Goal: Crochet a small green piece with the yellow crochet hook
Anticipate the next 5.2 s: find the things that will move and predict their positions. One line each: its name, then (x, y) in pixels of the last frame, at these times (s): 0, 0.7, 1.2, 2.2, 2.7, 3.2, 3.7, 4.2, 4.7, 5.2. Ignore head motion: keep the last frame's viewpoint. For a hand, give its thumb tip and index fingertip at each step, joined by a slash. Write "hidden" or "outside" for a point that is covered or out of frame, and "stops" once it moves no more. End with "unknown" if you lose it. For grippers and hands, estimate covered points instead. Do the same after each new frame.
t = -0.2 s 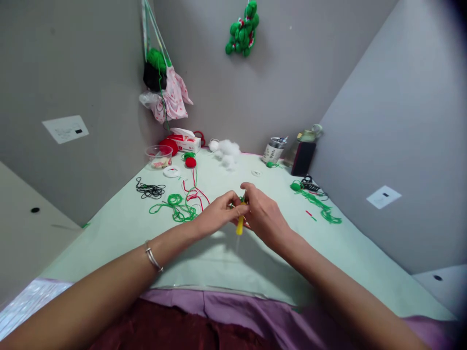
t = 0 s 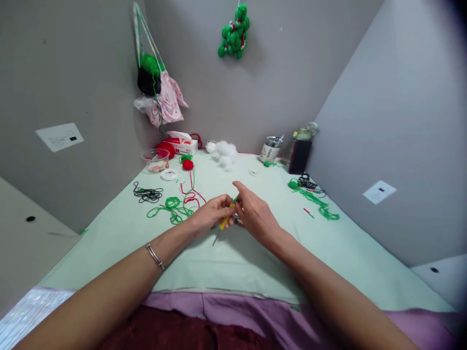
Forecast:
yellow crochet hook: (225, 221) (213, 212) (213, 223) (211, 222) (214, 220) (216, 223) (219, 225) stops
small green crochet piece: (234, 203) (225, 203) (229, 207) (225, 204) (226, 206) (226, 208) (230, 211) stops
left hand: (246, 206)/(232, 210) (234, 198)/(223, 199) (235, 208)/(229, 205) (230, 209)/(226, 207) (232, 203)/(228, 209) (232, 205)/(225, 206) (235, 209)/(228, 207) (235, 207)/(227, 208) (234, 206)/(228, 208) (237, 209)/(228, 209)
right hand: (241, 203)/(231, 186) (230, 204)/(230, 206) (232, 201)/(237, 208) (233, 198)/(236, 205) (228, 203)/(228, 209) (232, 206)/(229, 210) (232, 206)/(231, 208) (231, 203)/(231, 207) (231, 206)/(229, 208) (232, 209)/(231, 212)

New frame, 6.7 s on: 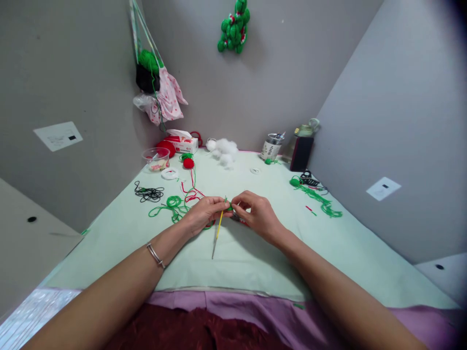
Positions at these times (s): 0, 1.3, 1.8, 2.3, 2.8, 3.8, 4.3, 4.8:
orange thread snips: (239, 218) (239, 218) (239, 218) (239, 218) (239, 218) (239, 210) (237, 204) (233, 205)
right hand: (235, 206)/(232, 208) (232, 203)/(231, 205) (233, 207)/(232, 208) (232, 207)/(232, 208) (236, 197)/(238, 201) (245, 213)/(246, 216) (235, 203)/(241, 215) (231, 201)/(234, 216)

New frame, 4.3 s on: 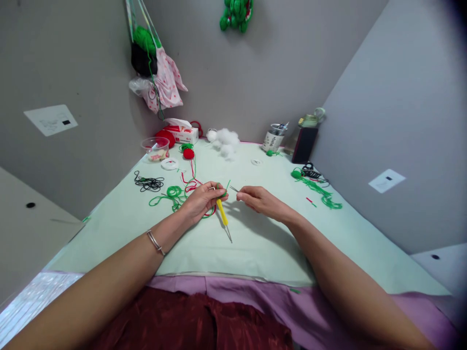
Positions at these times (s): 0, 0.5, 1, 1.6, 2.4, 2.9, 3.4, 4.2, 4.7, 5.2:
yellow crochet hook: (222, 211) (224, 214) (223, 214) (249, 187) (276, 224) (276, 227) (280, 233) (275, 225) (270, 231) (288, 224)
small green crochet piece: (223, 194) (226, 196) (223, 197) (233, 195) (250, 227) (246, 226) (250, 225) (244, 219) (243, 221) (245, 225)
orange thread snips: (239, 193) (234, 194) (251, 193) stops
left hand: (226, 190)/(222, 189) (230, 193)/(224, 190) (222, 183)/(225, 183) (236, 194)/(232, 195) (231, 213)/(235, 196) (221, 188)/(242, 188) (254, 227)/(257, 214) (249, 221)/(249, 202) (246, 219)/(247, 206) (249, 219)/(245, 202)
right hand: (235, 193)/(242, 205) (232, 191)/(235, 206) (228, 205)/(221, 210) (248, 184)/(236, 191) (252, 218)/(254, 217) (251, 219)/(251, 217) (257, 221)/(255, 217) (257, 216)/(250, 212) (244, 221)/(246, 217) (268, 217)/(257, 215)

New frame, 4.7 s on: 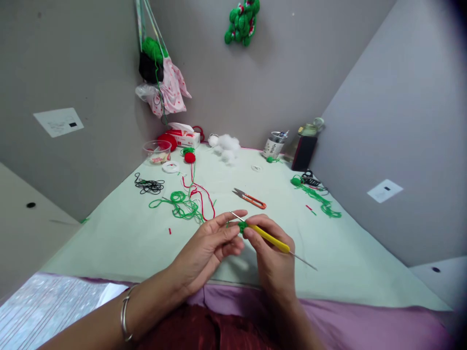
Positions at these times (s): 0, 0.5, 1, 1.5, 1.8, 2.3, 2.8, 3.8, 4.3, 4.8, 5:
yellow crochet hook: (270, 238) (288, 231) (291, 229) (307, 249) (292, 282) (304, 243) (303, 236) (293, 230) (292, 239) (293, 234) (291, 228)
left hand: (246, 226)/(248, 212) (249, 226)/(246, 208) (250, 230)/(249, 209) (248, 230)/(249, 212) (253, 233)/(248, 209) (253, 230)/(250, 212) (250, 229)/(254, 216) (256, 235)/(251, 208) (255, 233)/(251, 211) (252, 229)/(249, 211) (252, 230)/(252, 214)
right hand: (244, 227)/(246, 223) (268, 224)/(257, 221) (269, 225)/(260, 225) (273, 239)/(260, 240) (259, 254)/(249, 244) (275, 234)/(262, 234) (273, 228)/(262, 228) (273, 225)/(262, 228) (263, 227)/(254, 227) (269, 228)/(260, 230) (275, 224)/(263, 229)

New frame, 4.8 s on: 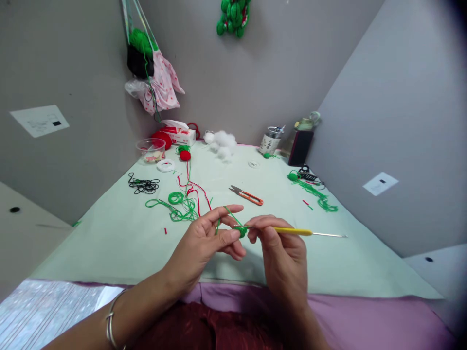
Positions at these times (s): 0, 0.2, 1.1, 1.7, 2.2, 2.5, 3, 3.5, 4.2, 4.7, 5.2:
yellow crochet hook: (289, 231) (286, 225) (280, 264) (297, 242) (284, 231) (292, 227) (261, 282) (276, 264) (291, 225) (303, 244) (305, 243)
small green crochet piece: (242, 231) (242, 233) (240, 234) (234, 225) (243, 233) (242, 235) (240, 237) (241, 234) (244, 234) (240, 236) (241, 238)
right hand: (265, 226)/(255, 228) (271, 221)/(259, 227) (254, 243)/(245, 233) (263, 232)/(252, 228) (260, 225)/(251, 225) (272, 225)/(258, 230) (247, 247)/(235, 237) (250, 237)/(240, 229) (274, 223)/(260, 226) (274, 237)/(258, 235) (276, 237)/(260, 236)

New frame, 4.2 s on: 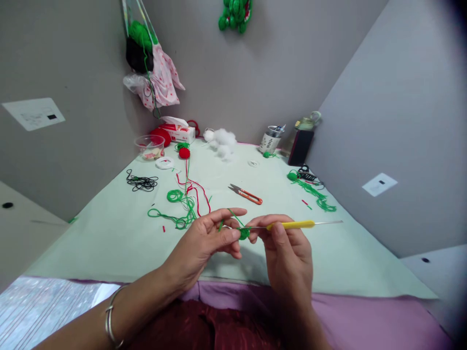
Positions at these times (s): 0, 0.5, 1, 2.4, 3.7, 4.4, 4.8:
yellow crochet hook: (292, 225) (304, 244) (306, 243) (289, 238) (287, 232) (298, 248) (292, 257)
right hand: (274, 222)/(260, 225) (275, 236)/(258, 234) (277, 236)/(260, 235) (260, 228)/(250, 227) (262, 225)/(252, 227) (267, 236)/(252, 234) (259, 239)/(247, 233)

